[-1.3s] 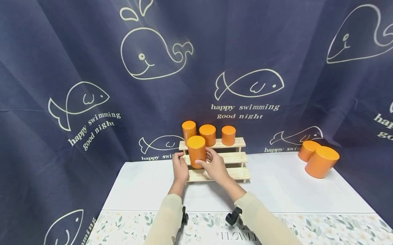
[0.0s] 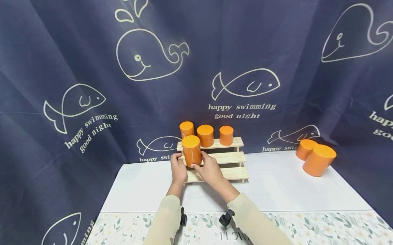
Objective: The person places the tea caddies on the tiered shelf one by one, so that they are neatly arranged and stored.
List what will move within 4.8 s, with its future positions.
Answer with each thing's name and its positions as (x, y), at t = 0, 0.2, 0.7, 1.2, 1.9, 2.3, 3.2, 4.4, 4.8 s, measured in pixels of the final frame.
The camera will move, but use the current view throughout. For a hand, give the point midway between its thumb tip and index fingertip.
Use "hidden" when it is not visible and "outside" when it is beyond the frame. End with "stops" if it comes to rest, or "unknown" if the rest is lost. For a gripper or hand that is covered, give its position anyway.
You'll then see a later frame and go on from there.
tall orange tea caddy: (319, 161) (319, 161) (319, 161) (319, 161) (319, 161) (319, 161) (320, 158) (301, 155) (293, 154)
right hand: (200, 158) (202, 159) (215, 163) (244, 156) (270, 156) (292, 150) (330, 154) (304, 151) (296, 151)

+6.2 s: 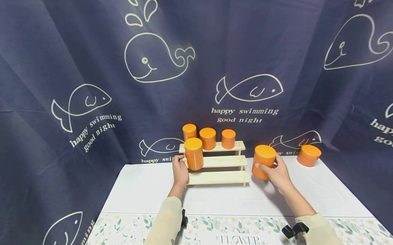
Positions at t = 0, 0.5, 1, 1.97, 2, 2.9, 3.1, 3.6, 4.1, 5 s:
tall orange tea caddy: (263, 162) (257, 158) (248, 155) (230, 156) (229, 156) (216, 154) (214, 154) stops
right hand: (267, 158) (261, 155) (254, 152) (236, 154) (235, 154) (222, 153) (221, 153) (219, 155) (219, 156) (223, 159)

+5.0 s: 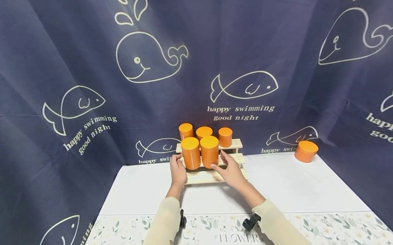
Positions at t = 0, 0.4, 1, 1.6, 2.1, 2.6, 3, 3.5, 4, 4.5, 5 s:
short wide orange tea caddy: (306, 152) (306, 152) (306, 152) (306, 152) (306, 152) (306, 150) (307, 150) (305, 151) (302, 151) (293, 147) (281, 147)
right hand: (220, 157) (230, 161) (254, 158) (280, 153) (297, 150) (315, 150) (315, 152) (314, 151) (311, 149) (301, 146) (290, 146)

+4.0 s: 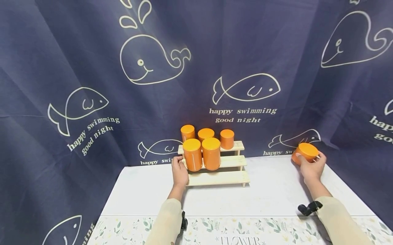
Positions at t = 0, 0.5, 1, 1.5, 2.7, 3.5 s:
short wide orange tea caddy: (305, 154) (295, 150) (283, 149) (269, 154) (240, 157) (232, 157)
right hand: (314, 152) (304, 149) (292, 149) (277, 152) (247, 156) (238, 156)

